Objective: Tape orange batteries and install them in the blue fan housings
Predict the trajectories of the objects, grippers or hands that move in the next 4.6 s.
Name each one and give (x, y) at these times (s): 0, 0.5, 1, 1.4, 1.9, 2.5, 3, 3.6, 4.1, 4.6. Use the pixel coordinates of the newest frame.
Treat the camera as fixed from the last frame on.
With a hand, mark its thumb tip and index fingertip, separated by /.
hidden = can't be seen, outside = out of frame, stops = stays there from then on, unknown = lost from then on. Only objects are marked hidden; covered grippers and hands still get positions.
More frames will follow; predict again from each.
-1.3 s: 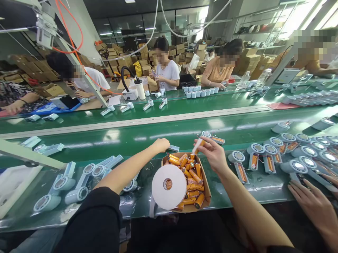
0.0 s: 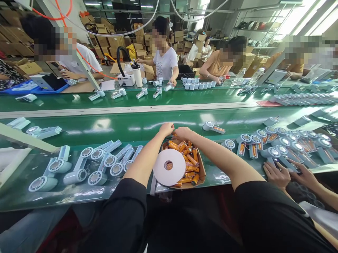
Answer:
white tape roll: (169, 167) (168, 167) (149, 164) (138, 163) (151, 167) (155, 166) (155, 168) (165, 172) (173, 171) (173, 171)
orange battery: (178, 133) (190, 133) (217, 133) stops
orange battery: hidden hidden hidden hidden (173, 175) (179, 164) (174, 183) (189, 174) (217, 165) (200, 130)
blue fan housing: (173, 135) (177, 129) (211, 132) stops
blue fan housing: (133, 160) (133, 160) (133, 160) (133, 160) (133, 160) (133, 160) (133, 160) (133, 160) (135, 160) (166, 131)
left hand: (177, 130)/(174, 128) (150, 166)/(167, 161) (153, 178)/(148, 168) (145, 174)/(141, 164) (149, 182)/(152, 169) (152, 182)/(157, 169) (147, 183)/(159, 170) (165, 189)/(170, 175) (139, 165)/(136, 161) (162, 135)/(165, 136)
right hand: (172, 140)/(173, 137) (176, 131)/(177, 131) (159, 213)/(154, 200) (173, 174)/(170, 170) (179, 167)/(179, 165) (181, 158)/(179, 156) (172, 167)/(175, 165) (195, 151)/(197, 149) (218, 162)/(226, 157) (194, 133)/(199, 127)

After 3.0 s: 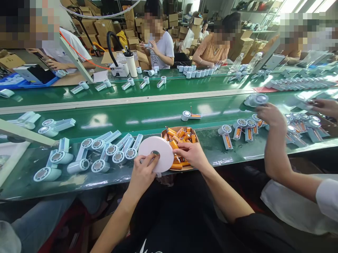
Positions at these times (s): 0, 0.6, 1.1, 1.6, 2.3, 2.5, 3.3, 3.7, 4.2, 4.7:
white tape roll: (156, 154) (165, 157) (173, 156) (173, 156) (173, 156) (173, 156) (172, 154) (154, 155) (158, 154) (155, 149)
orange battery: (175, 146) (189, 139) (215, 137) (198, 102) (174, 116) (175, 117) (184, 119) stops
blue fan housing: (134, 150) (134, 150) (136, 148) (164, 120) (167, 122) (166, 122) (175, 119) stops
left hand: (149, 168)/(159, 155) (166, 172)/(171, 159) (140, 152)/(137, 149) (161, 123)/(163, 125) (169, 118)/(167, 119) (170, 119)/(168, 117) (161, 170)/(172, 158) (156, 173)/(152, 158) (163, 171)/(159, 156) (157, 162)/(162, 151)
right hand: (172, 150)/(175, 149) (194, 135)/(195, 134) (216, 144)/(223, 140) (192, 118)/(197, 112) (172, 124)/(170, 122) (170, 126)/(168, 124) (176, 138)/(176, 139) (181, 130)/(179, 125) (181, 151)/(186, 148) (171, 155)/(170, 146)

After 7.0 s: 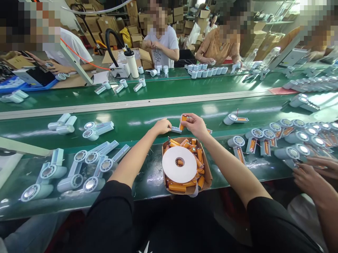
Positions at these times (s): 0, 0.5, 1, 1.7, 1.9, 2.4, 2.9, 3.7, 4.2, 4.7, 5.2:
white tape roll: (179, 164) (179, 164) (179, 164) (145, 152) (154, 158) (157, 162) (156, 158) (164, 163) (165, 164) (173, 170) (181, 166)
orange battery: (183, 122) (178, 126) (181, 128) (219, 129) stops
orange battery: hidden hidden hidden hidden hidden hidden hidden (193, 158) (189, 165) (201, 162) (203, 167)
blue fan housing: (173, 129) (175, 128) (177, 128) (212, 127) stops
left hand: (169, 130)/(171, 131) (173, 124)/(174, 124) (176, 122)/(176, 120) (153, 167)/(145, 152) (154, 175)/(154, 161) (154, 176)/(158, 165) (159, 177)/(156, 162) (160, 179)/(166, 167) (155, 178)/(167, 168) (186, 195)/(181, 178) (184, 165)/(184, 157)
right hand: (179, 122)/(181, 117) (178, 130)/(176, 127) (181, 128)/(179, 127) (187, 219)/(186, 217) (181, 170)/(180, 158) (181, 188)/(178, 182) (185, 164)/(181, 153) (198, 167)/(189, 158) (186, 175)/(181, 160) (210, 158)/(207, 153) (200, 173)/(202, 155)

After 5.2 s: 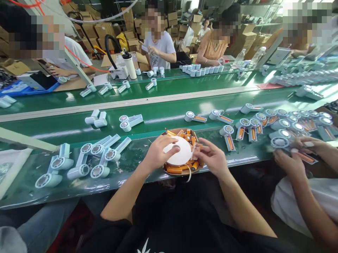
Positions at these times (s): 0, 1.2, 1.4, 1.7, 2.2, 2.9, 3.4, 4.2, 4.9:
white tape roll: (177, 150) (176, 151) (176, 151) (176, 151) (176, 151) (176, 151) (176, 151) (174, 147) (155, 146)
orange battery: (195, 149) (198, 166) (206, 158) (191, 115) (177, 117) (181, 119) (185, 121) (195, 126) (195, 126)
blue fan housing: (130, 123) (139, 121) (142, 122) (170, 122) (173, 122) (177, 120) (180, 120) (190, 122) (190, 122)
left hand: (178, 147)/(179, 141) (155, 120)/(153, 116) (154, 123)/(152, 116) (166, 125)/(168, 127) (171, 120)/(173, 121) (174, 118)/(175, 119) (177, 118)/(178, 119) (169, 165)/(176, 151) (157, 162)/(155, 148)
right hand: (193, 153)/(195, 140) (196, 164)/(194, 152) (203, 160)/(202, 149) (189, 122)/(190, 114) (177, 123)/(173, 119) (176, 127)/(174, 124) (184, 123)/(183, 124) (191, 151)/(190, 152) (191, 149)/(193, 150)

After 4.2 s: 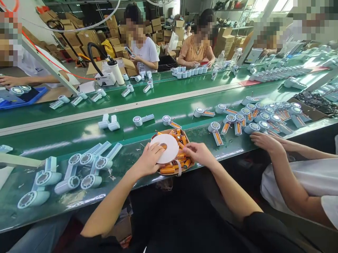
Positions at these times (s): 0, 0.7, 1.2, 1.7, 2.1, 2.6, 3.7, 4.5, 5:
white tape roll: (164, 148) (145, 150) (156, 152) (157, 149) (174, 165) (168, 150) stops
orange battery: hidden hidden (176, 143) (173, 150) (205, 125) (199, 132) (166, 114) hidden hidden
blue fan housing: (142, 120) (142, 120) (142, 120) (142, 120) (142, 120) (156, 115) (164, 117) (168, 117) (171, 117)
left hand: (162, 167)/(167, 152) (150, 165)/(146, 152) (153, 169)/(157, 153) (150, 164)/(161, 151) (179, 181)/(175, 163) (158, 118)/(159, 117) (167, 119)/(165, 117) (173, 120)/(171, 118) (176, 118)/(174, 118)
right hand: (181, 151)/(181, 152) (182, 149)/(184, 149) (179, 147)/(176, 138) (175, 153)/(174, 142) (203, 126)/(209, 124) (200, 140)/(206, 133) (167, 123)/(165, 120) (171, 123)/(172, 123) (171, 125)/(173, 124)

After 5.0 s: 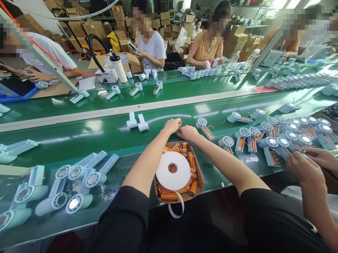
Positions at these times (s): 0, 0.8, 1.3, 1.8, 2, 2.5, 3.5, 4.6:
white tape roll: (173, 170) (167, 166) (133, 165) (147, 176) (156, 179) (158, 181) (163, 179) (175, 186)
orange battery: hidden hidden hidden (183, 166) (184, 179) (181, 176) (194, 164) (255, 152)
blue fan housing: (178, 130) (193, 163) stops
left hand: (182, 125)/(180, 125) (165, 187)/(169, 168) (147, 184)/(138, 164) (149, 197)/(148, 180) (151, 194)/(157, 181) (145, 195)/(162, 183) (168, 195)/(171, 180) (171, 209)/(179, 190)
right hand: (177, 134)/(178, 132) (187, 150)/(183, 148) (169, 190)/(170, 188) (184, 164)/(181, 151) (182, 181)/(182, 164) (173, 188)/(177, 169) (192, 168)/(190, 155) (243, 157)/(256, 143)

